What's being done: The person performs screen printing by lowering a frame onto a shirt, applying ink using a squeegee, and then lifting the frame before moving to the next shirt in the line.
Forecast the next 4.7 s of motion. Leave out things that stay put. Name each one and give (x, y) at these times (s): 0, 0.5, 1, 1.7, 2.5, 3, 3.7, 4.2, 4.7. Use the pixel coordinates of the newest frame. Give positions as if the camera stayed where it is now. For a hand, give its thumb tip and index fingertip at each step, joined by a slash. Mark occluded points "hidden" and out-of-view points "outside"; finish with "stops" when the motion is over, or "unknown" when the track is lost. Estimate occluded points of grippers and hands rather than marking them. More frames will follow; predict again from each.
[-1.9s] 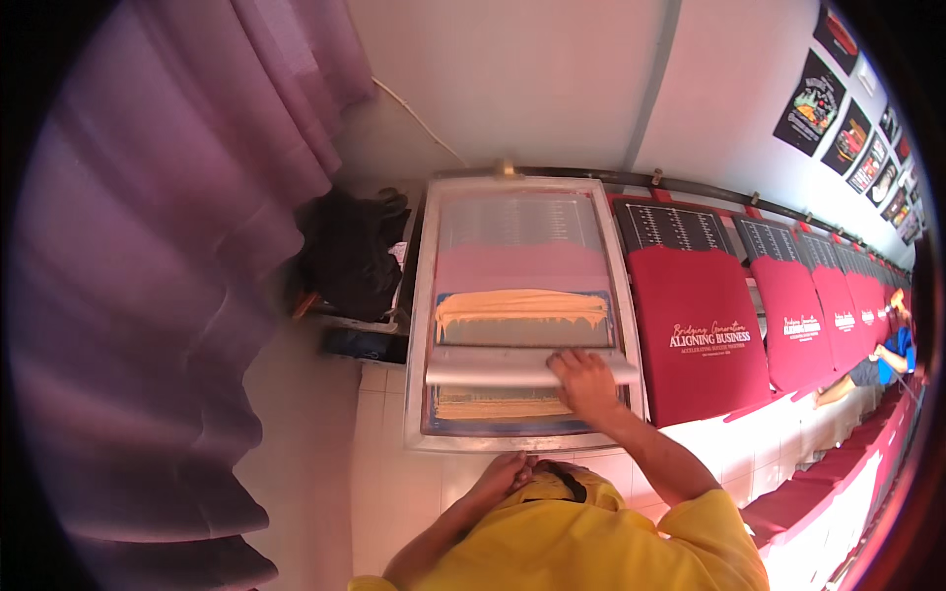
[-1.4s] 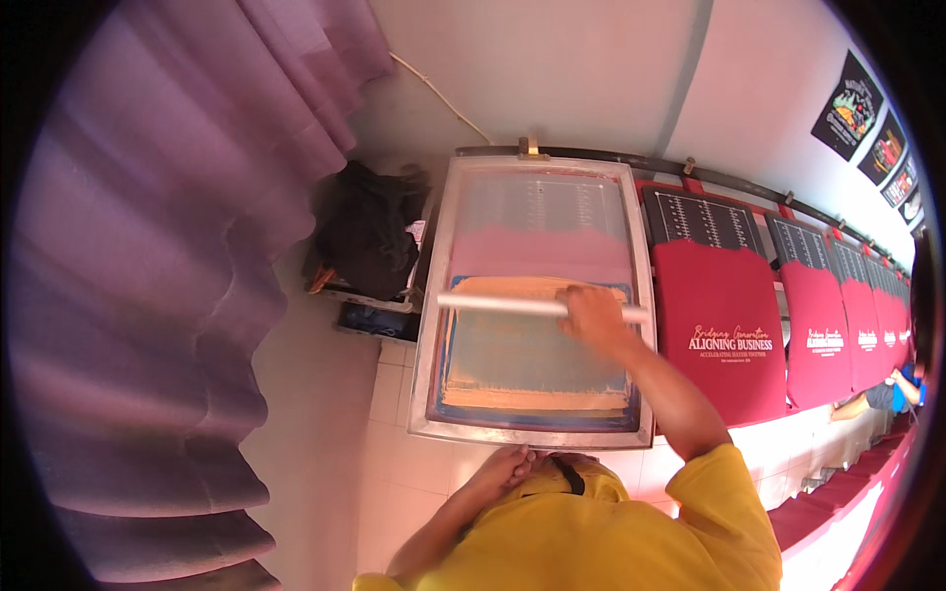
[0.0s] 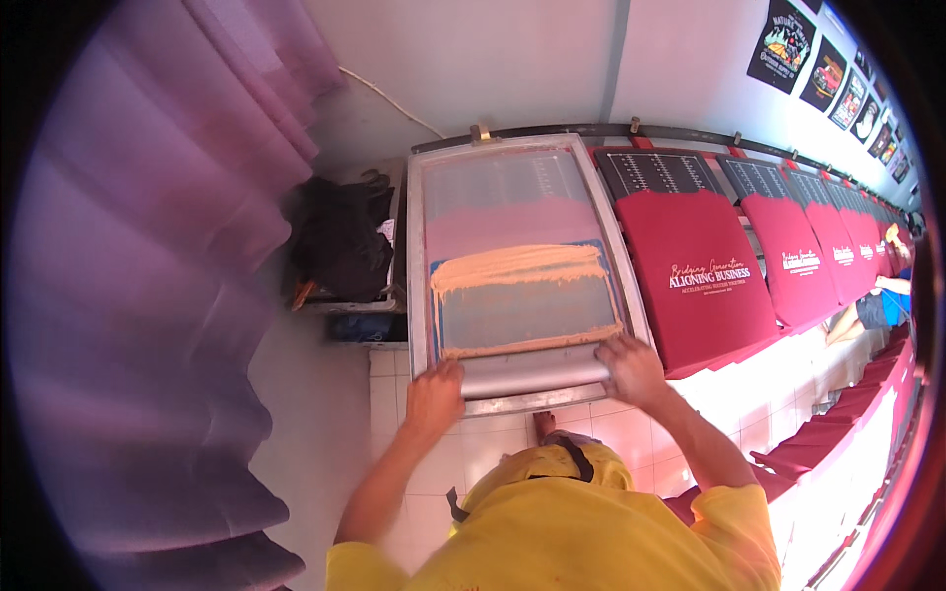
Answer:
aluminium screen printing frame: (517, 266) (517, 266) (517, 266) (517, 266) (517, 266) (513, 266) (550, 260) (710, 346) (736, 534)
metal-handled squeegee: (532, 371) (518, 317) (525, 354) (514, 284) (535, 388) (524, 388) (521, 390) (593, 423) (633, 511)
left hand: (450, 388)/(456, 373) (443, 332)/(450, 317) (444, 376)/(454, 352) (439, 301)/(447, 290) (463, 417)/(467, 388) (399, 366)/(400, 370) (384, 324)/(389, 327) (556, 273)/(551, 281) (723, 400)/(711, 398)
right hand: (608, 377)/(605, 359) (592, 318)/(587, 307) (605, 357)/(597, 337) (583, 288)/(582, 273) (579, 414)/(594, 374) (636, 329)/(639, 319) (662, 352)/(660, 343) (682, 499)/(684, 492) outside

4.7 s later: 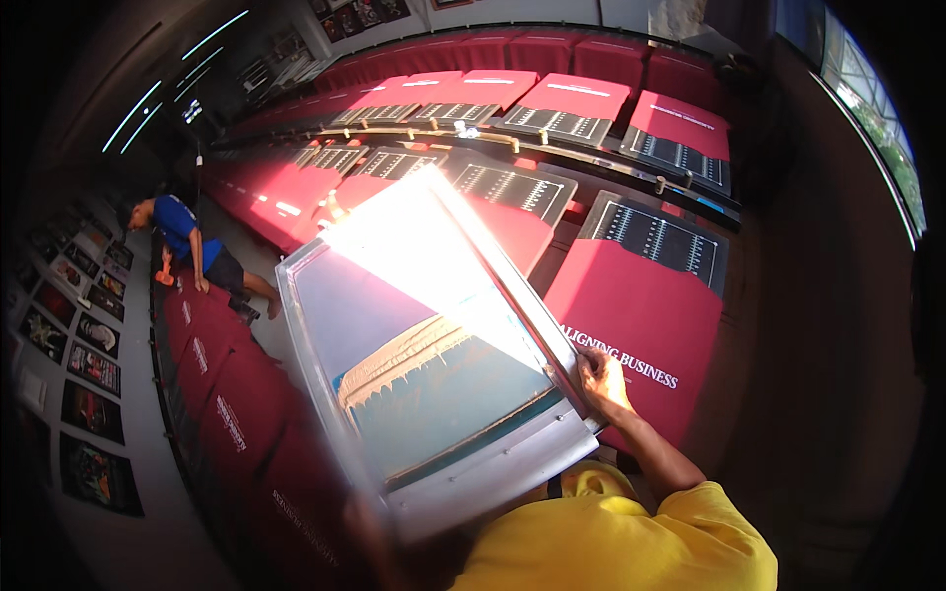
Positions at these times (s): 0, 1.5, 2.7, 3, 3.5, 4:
aluminium screen printing frame: (421, 352) (635, 315) stops
metal-handled squeegee: (491, 476) (583, 425) (585, 416) (604, 392) (628, 335) (629, 335)
left hand: (357, 493)/(368, 492) (498, 339)/(497, 348) (544, 451)/(542, 462) (566, 447)/(562, 467) (561, 444)/(557, 463) (560, 446)/(554, 464)
right hand: (582, 362)/(581, 353) (703, 436)/(703, 431) (595, 450)/(605, 421) (624, 415)/(624, 400) (648, 352)/(646, 341) (646, 354)/(647, 344)

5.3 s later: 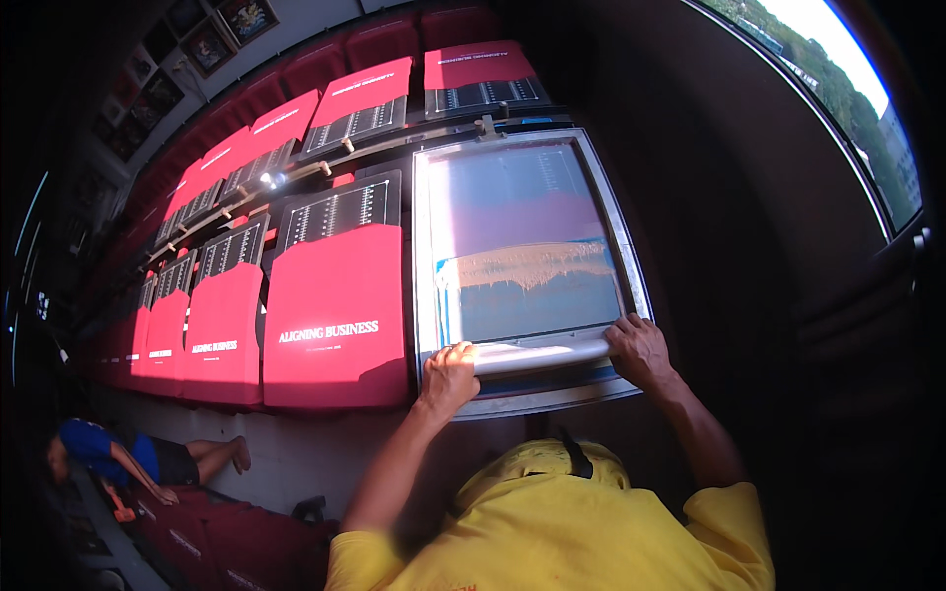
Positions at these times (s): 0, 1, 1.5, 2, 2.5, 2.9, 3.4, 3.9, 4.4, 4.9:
aluminium screen printing frame: (522, 266) (522, 266) (522, 266) (522, 266) (522, 266) (529, 263) (525, 264) (459, 267) (349, 296) (342, 289)
metal-handled squeegee: (540, 353) (528, 290) (535, 354) (525, 298) (543, 386) (549, 388) (550, 389) (482, 407) (367, 413) (358, 402)
left hand: (464, 371)/(471, 355) (453, 310)/(458, 291) (461, 369)/(465, 354) (451, 317)/(453, 298) (471, 412)/(478, 384) (433, 374)/(419, 355) (420, 368)/(417, 362) (355, 376)/(359, 377) (276, 383)/(280, 386) (266, 372)/(275, 376)
right hand: (619, 347)/(613, 342) (605, 284)/(600, 279) (612, 349)/(608, 339) (604, 291)/(601, 288) (612, 392)/(609, 368) (663, 335)/(664, 330) (657, 317)/(654, 335) (617, 341)/(616, 359) (482, 354)/(484, 373) (468, 348)/(473, 353)

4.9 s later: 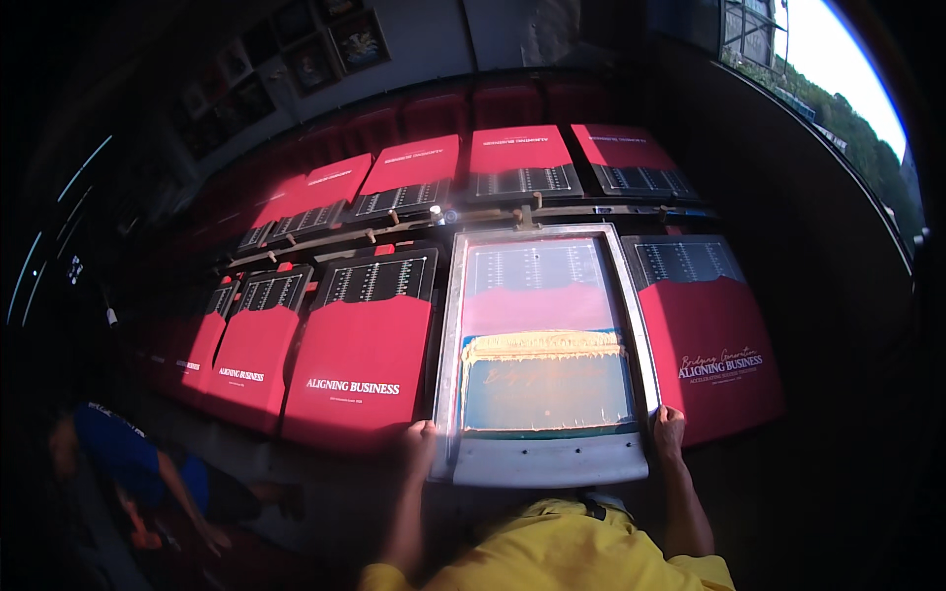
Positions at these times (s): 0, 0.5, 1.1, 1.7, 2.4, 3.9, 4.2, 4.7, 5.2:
metal-handled squeegee: (550, 460) (548, 461) (549, 461) (555, 404) (551, 358) (543, 398) (542, 377) (545, 455) (539, 364)
left hand: (429, 423)/(433, 428) (433, 425)/(434, 430) (501, 503)/(505, 511) (544, 484)/(553, 494) (536, 486)/(543, 498) (472, 406)/(484, 390) (471, 384)/(483, 368) (469, 463)/(482, 443) (469, 374)/(482, 362)
right hand: (661, 405)/(658, 410) (658, 408)/(656, 414) (580, 493)/(571, 457) (585, 414)/(579, 395) (578, 361)/(571, 352) (607, 405)/(605, 392) (609, 376)/(609, 370) (613, 456)/(608, 444) (605, 362)/(605, 358)

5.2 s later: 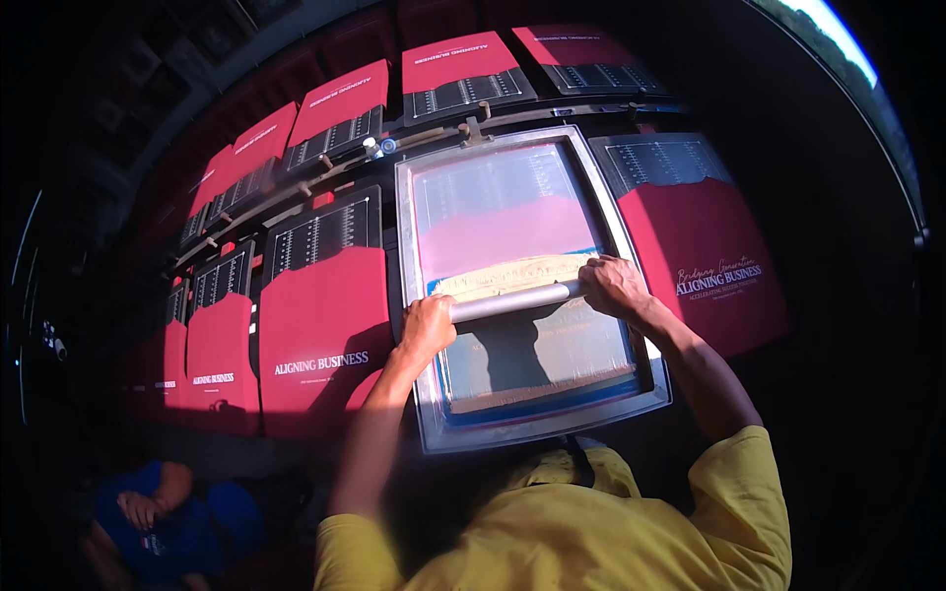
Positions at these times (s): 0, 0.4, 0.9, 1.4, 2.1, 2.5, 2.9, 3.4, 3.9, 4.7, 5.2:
aluminium screen printing frame: (520, 278) (520, 278) (520, 278) (519, 280) (474, 286) (364, 323) (342, 314) (344, 314) (342, 316) stops
metal-handled squeegee: (516, 301) (538, 402) (537, 413) (547, 415) (510, 429) (390, 451) (357, 432) (358, 433) (350, 433) (330, 416) (329, 342)
left hand: (439, 327)/(451, 309) (458, 422)/(469, 398) (471, 439)/(465, 408) (411, 398)/(412, 408) (372, 406)/(377, 411) (290, 420)/(296, 424) (266, 401)/(271, 412) (268, 403)/(274, 414) (265, 403)/(271, 411) (348, 463)/(364, 467) (347, 461)/(359, 472)
right hand: (591, 288)/(590, 283) (607, 392)/(606, 380) (604, 404)/(612, 377) (653, 331)/(655, 318) (637, 344)/(633, 330) (506, 381)/(499, 375) (469, 369)/(465, 360) (466, 370)/(466, 359) (441, 376)/(450, 363) (350, 425)/(342, 410) (350, 348)/(344, 335)

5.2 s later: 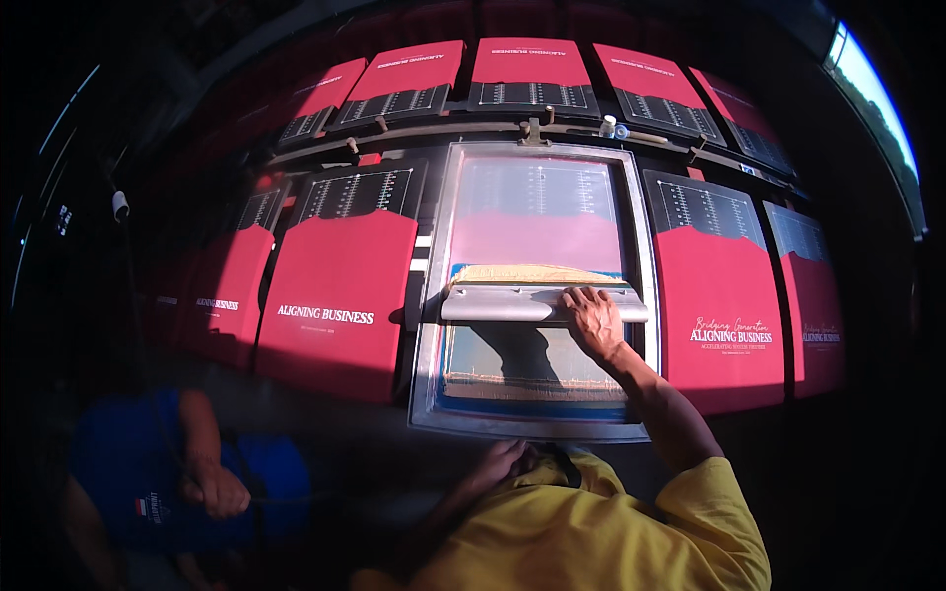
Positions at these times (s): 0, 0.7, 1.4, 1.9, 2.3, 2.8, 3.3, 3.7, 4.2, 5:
metal-handled squeegee: (542, 303) (544, 295) (541, 394) (531, 382) (530, 394) (532, 320) (530, 408) (534, 311) (528, 399) (538, 413)
left hand: (524, 440)/(535, 453) (523, 440)/(530, 454) (491, 424)/(489, 399) (453, 387)/(464, 368) (452, 389)/(465, 375) (451, 321)/(467, 304) (449, 404)/(463, 389) (457, 309)/(473, 292) (447, 401)/(464, 380) (424, 373)/(414, 352)
right hand: (572, 314)/(565, 299) (569, 304)/(568, 288) (570, 405)/(565, 386) (604, 395)/(605, 385) (600, 405)/(599, 389) (606, 328)/(607, 318) (601, 420)/(599, 402) (606, 317)/(605, 308) (603, 410)/(601, 396) (656, 376)/(661, 365)

